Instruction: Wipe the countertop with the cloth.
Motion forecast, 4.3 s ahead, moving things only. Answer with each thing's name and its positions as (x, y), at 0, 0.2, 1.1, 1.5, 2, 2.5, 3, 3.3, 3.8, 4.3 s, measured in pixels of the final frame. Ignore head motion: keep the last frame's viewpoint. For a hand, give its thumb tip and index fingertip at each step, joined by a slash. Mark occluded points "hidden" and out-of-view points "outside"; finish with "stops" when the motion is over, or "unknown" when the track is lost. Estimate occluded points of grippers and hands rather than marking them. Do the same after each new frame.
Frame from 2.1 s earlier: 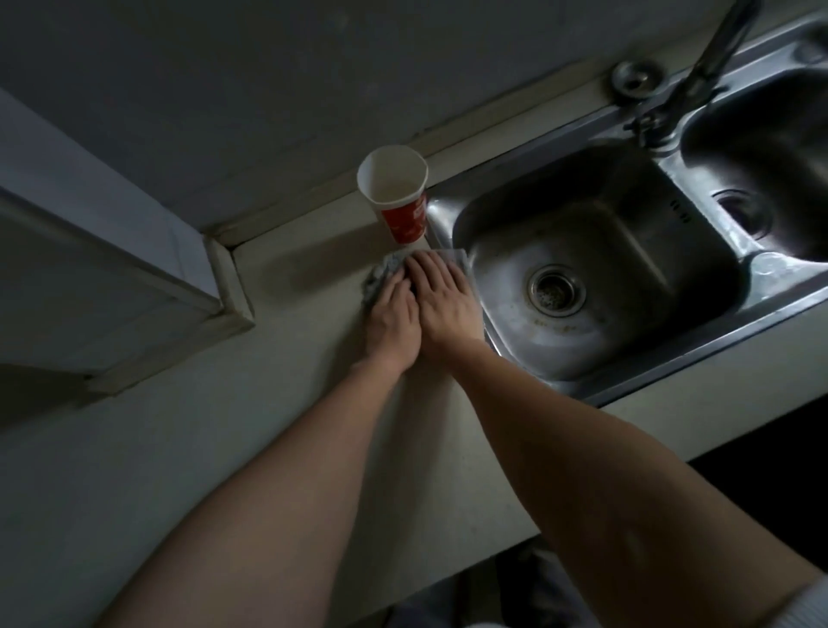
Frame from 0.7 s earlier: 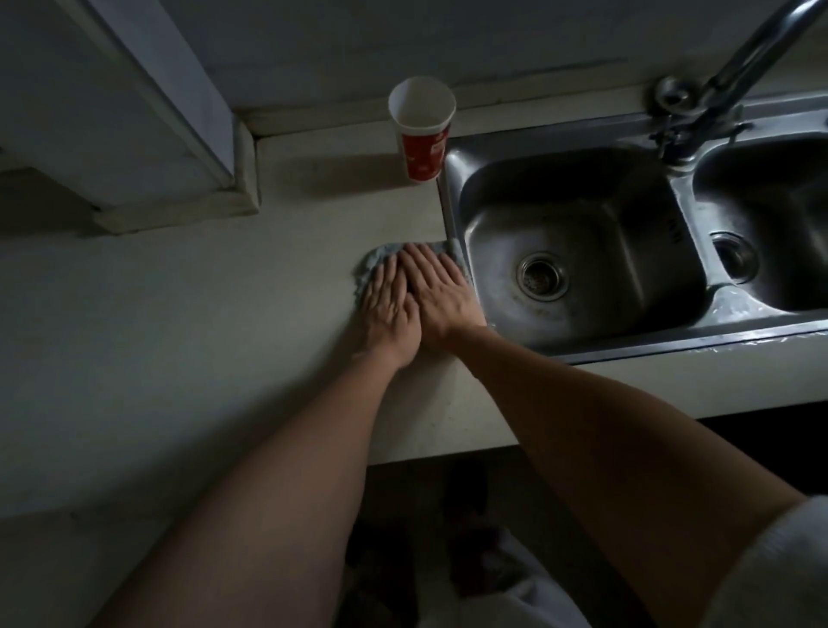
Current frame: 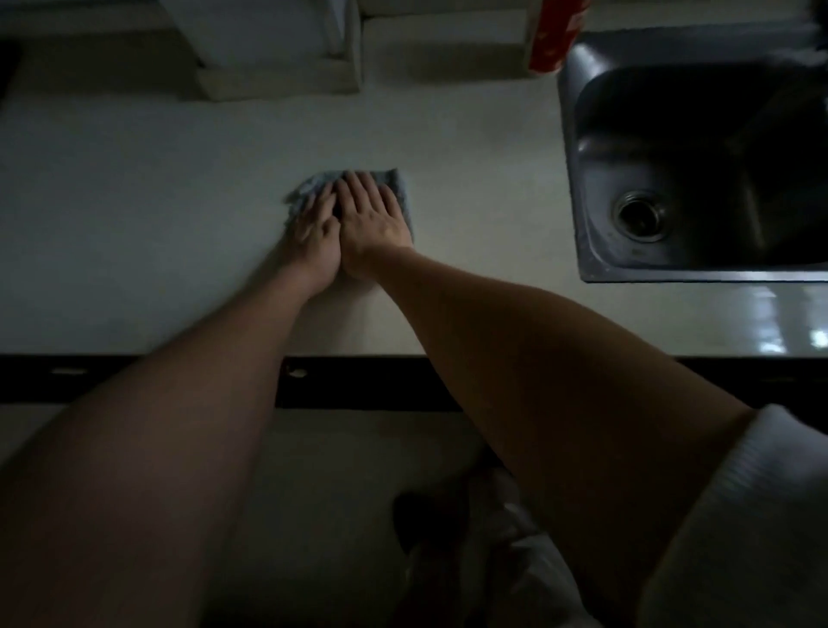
blue-gray cloth: (353, 205) (326, 252) (513, 234) (534, 226) (503, 237) (362, 210) (319, 130) (262, 120) (127, 134) (87, 197)
left hand: (329, 214)/(324, 183) (306, 267)/(297, 231) (506, 255)/(485, 214) (524, 240)/(510, 201) (491, 251)/(487, 211) (347, 216)/(352, 181) (305, 141)/(309, 108) (248, 131)/(253, 99) (110, 145)/(114, 114) (78, 214)/(73, 175)
right hand: (335, 216)/(344, 178) (311, 270)/(317, 226) (511, 263)/(504, 211) (526, 253)/(531, 198) (491, 255)/(509, 204) (349, 226)/(372, 182) (294, 151)/(323, 104) (231, 150)/(258, 93) (98, 160)/(124, 113) (63, 215)/(84, 172)

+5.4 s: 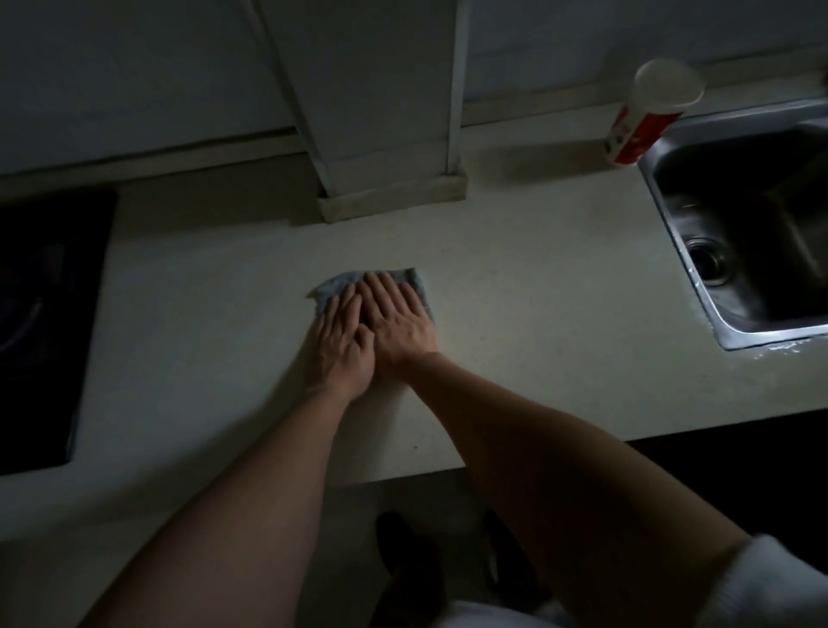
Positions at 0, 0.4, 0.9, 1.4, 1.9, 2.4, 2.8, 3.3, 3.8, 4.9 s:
blue-gray cloth: (373, 303) (418, 249) (627, 208) (527, 217) (413, 327) (533, 309) (652, 250) (540, 249) (402, 370) (669, 304)
left hand: (364, 325)/(352, 287) (410, 263)/(400, 230) (625, 226)/(613, 197) (515, 226)/(509, 198) (404, 348)/(388, 313) (539, 328)/(517, 291) (652, 274)/(636, 236) (533, 266)/(519, 233) (386, 388)/(378, 353) (682, 329)/(638, 289)
right hand: (355, 329)/(364, 280) (408, 270)/(413, 228) (614, 234)/(629, 189) (513, 228)/(526, 190) (401, 351)/(404, 305) (526, 331)/(524, 284) (651, 276)/(648, 231) (528, 271)/(534, 227) (391, 396)/(395, 348) (680, 330)/(652, 282)

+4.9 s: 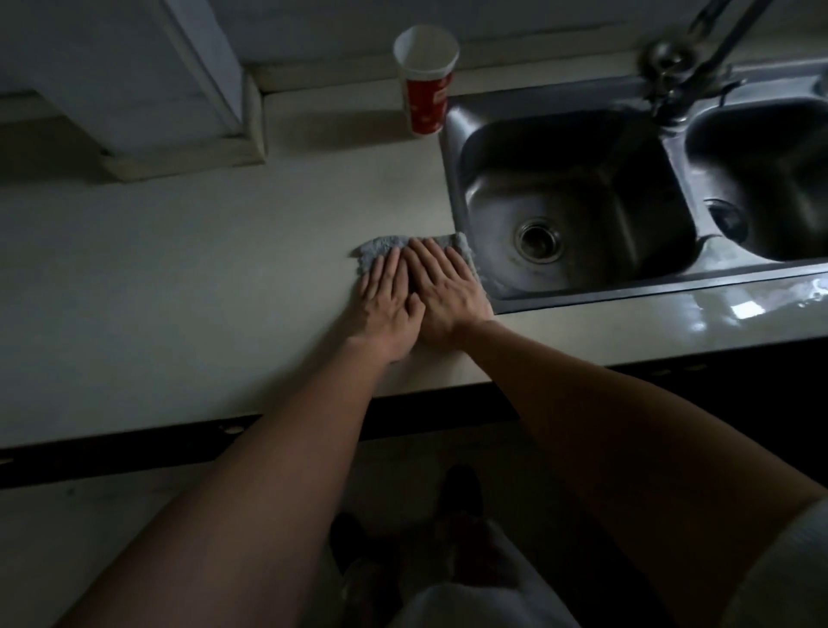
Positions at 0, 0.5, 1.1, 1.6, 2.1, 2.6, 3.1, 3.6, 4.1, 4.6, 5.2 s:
blue-gray cloth: (415, 268) (412, 272) (410, 319) (458, 288) (440, 329) (537, 365) (586, 326) (593, 316) (694, 299) (556, 315) (270, 290)
left hand: (415, 292)/(399, 254) (401, 290)/(392, 251) (416, 350)/(387, 309) (464, 313)/(436, 277) (436, 359)/(412, 321) (540, 401)/(524, 354) (579, 347)/(567, 308) (589, 334)/(583, 295) (680, 312)/(676, 279) (548, 331)/(534, 297) (265, 309)/(251, 282)
right hand: (412, 292)/(408, 247) (401, 291)/(403, 246) (405, 353)/(399, 302) (455, 316)/(448, 268) (431, 357)/(427, 310) (518, 405)/(541, 355) (577, 348)/(585, 306) (584, 335)/(596, 293) (666, 313)/(696, 278) (537, 329)/(555, 287) (262, 311)/(257, 265)

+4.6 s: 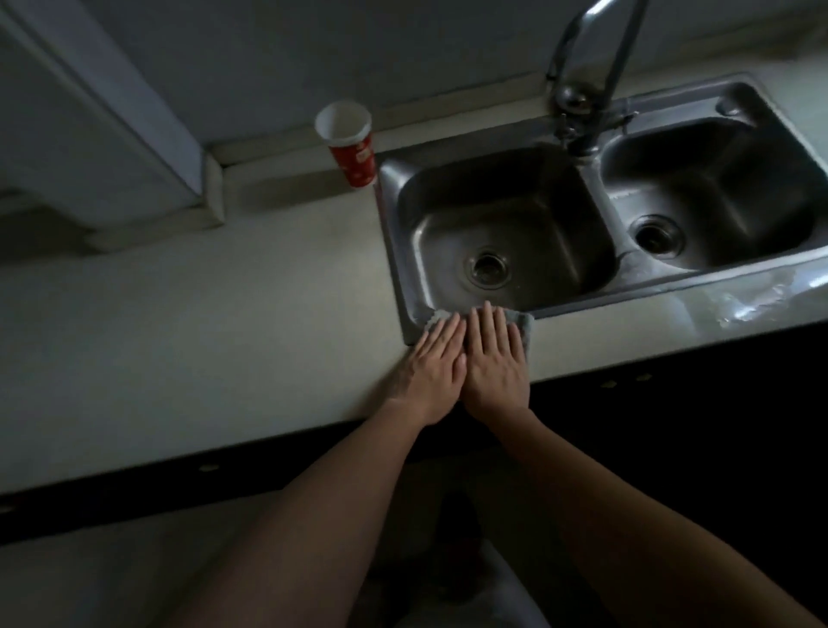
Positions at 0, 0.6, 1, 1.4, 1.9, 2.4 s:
blue-gray cloth: (477, 338) (224, 335) (260, 251) (349, 243) (290, 253) (283, 201)
left hand: (464, 353)/(460, 323) (216, 352)/(210, 330) (255, 269)/(245, 242) (350, 263)/(341, 234) (289, 287)/(280, 254) (278, 221)/(266, 187)
right hand: (461, 352)/(477, 312) (217, 355)/(213, 314) (249, 277)/(254, 236) (339, 276)/(351, 230) (288, 282)/(300, 234) (278, 227)/(291, 188)

